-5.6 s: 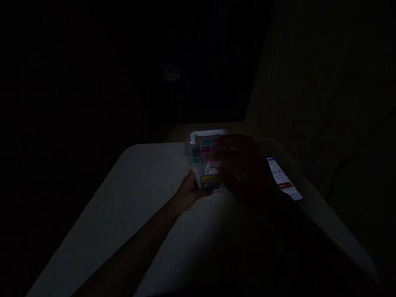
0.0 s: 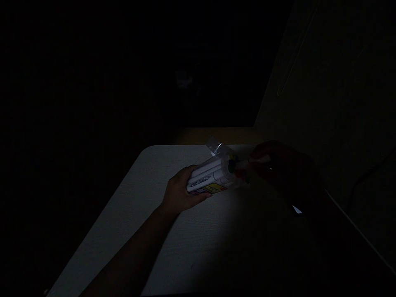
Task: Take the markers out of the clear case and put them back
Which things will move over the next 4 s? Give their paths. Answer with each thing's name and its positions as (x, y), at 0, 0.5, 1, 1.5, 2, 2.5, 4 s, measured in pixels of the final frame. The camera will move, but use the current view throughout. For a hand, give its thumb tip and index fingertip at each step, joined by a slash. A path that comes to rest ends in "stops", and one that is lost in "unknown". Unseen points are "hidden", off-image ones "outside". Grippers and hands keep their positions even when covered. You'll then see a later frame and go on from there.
clear plastic marker case: (212, 176) (206, 171) (205, 168) (206, 168) (206, 168) (207, 169) (211, 174)
white marker with dark cap: (254, 161) (248, 160) (249, 160) (248, 167) (248, 168) (244, 166) hidden
left hand: (209, 195)/(200, 167) (204, 188)/(193, 167) (203, 187)/(190, 166) (204, 186)/(191, 166) (204, 186)/(191, 166) (205, 187)/(192, 167) (206, 191)/(196, 168)
right hand: (251, 163)/(253, 160) (273, 165)/(266, 161) (257, 166)/(256, 158) (255, 173)/(255, 166) (255, 171)/(255, 164) (255, 172)/(247, 152) (244, 169)/(241, 166)

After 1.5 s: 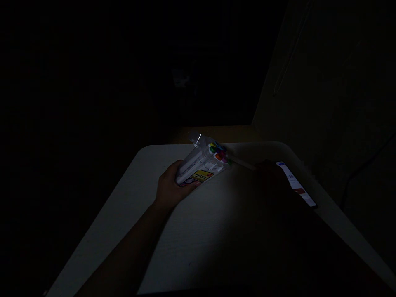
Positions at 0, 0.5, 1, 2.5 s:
right hand: (249, 169)/(250, 162) (250, 167)/(250, 160) (248, 167)/(241, 147) (238, 164)/(235, 161)

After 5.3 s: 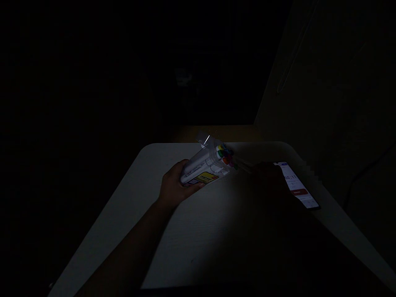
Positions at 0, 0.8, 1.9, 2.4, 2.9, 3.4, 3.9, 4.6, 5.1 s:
white marker with green cap: hidden hidden (246, 167) (256, 168) (253, 167) (251, 167) (244, 170) hidden hidden

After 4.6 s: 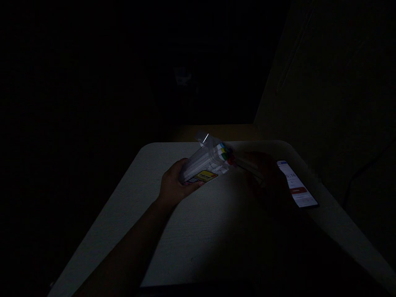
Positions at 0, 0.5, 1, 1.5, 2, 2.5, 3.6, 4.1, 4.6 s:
clear plastic marker case: (204, 164) (209, 170) (210, 171) (210, 171) (208, 170) (203, 166) stops
white marker with reddish cap: hidden (217, 171) (217, 173) (221, 171) (239, 172) (243, 168) (245, 155) (245, 160) (245, 160)
right hand: (245, 175)/(243, 154) (237, 182)/(230, 171) (236, 181)/(231, 175) (235, 183)/(237, 174) (254, 170)/(250, 168) (260, 170)/(256, 164) (260, 163)/(260, 160) (255, 170)/(257, 162) (254, 169)/(256, 161)

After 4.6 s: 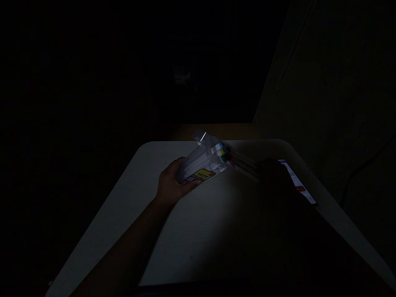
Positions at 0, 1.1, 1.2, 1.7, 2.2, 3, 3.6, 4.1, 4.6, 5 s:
clear plastic marker case: (201, 163) (205, 164) (205, 164) (209, 169) (210, 170) (206, 168) (200, 164) stops
white marker with green cap: hidden (209, 167) (208, 167) (213, 173) (214, 175) (242, 171) (239, 163) stops
left hand: (199, 181)/(187, 160) (201, 182)/(190, 160) (202, 182)/(190, 160) (204, 187)/(193, 161) (204, 188)/(195, 161) (202, 186)/(192, 162) (198, 182)/(187, 160) stops
right hand: (254, 167)/(256, 160) (237, 178)/(230, 159) (238, 178)/(232, 162) (238, 177)/(229, 169) (235, 182)/(230, 171) (261, 167)/(255, 160) (263, 165)/(257, 160) (250, 171)/(244, 157) (251, 170)/(248, 159) (250, 171)/(244, 157)

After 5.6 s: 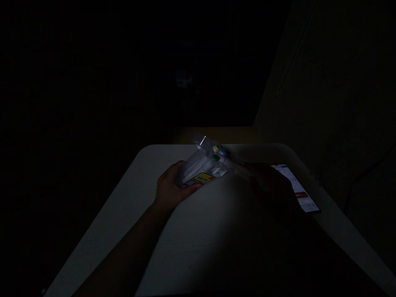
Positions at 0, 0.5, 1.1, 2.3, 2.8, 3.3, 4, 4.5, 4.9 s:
clear plastic marker case: (201, 167) (201, 167) (202, 167) (204, 167) (203, 167) (203, 167) (204, 168) (207, 172) (208, 174)
right hand: (245, 178)/(243, 163) (245, 178)/(244, 163) (247, 175)/(246, 161) (240, 185)/(240, 175) (239, 183)/(238, 173) (241, 179)/(240, 169) (237, 192)/(229, 163) (240, 187)/(231, 172) (238, 188)/(231, 177)

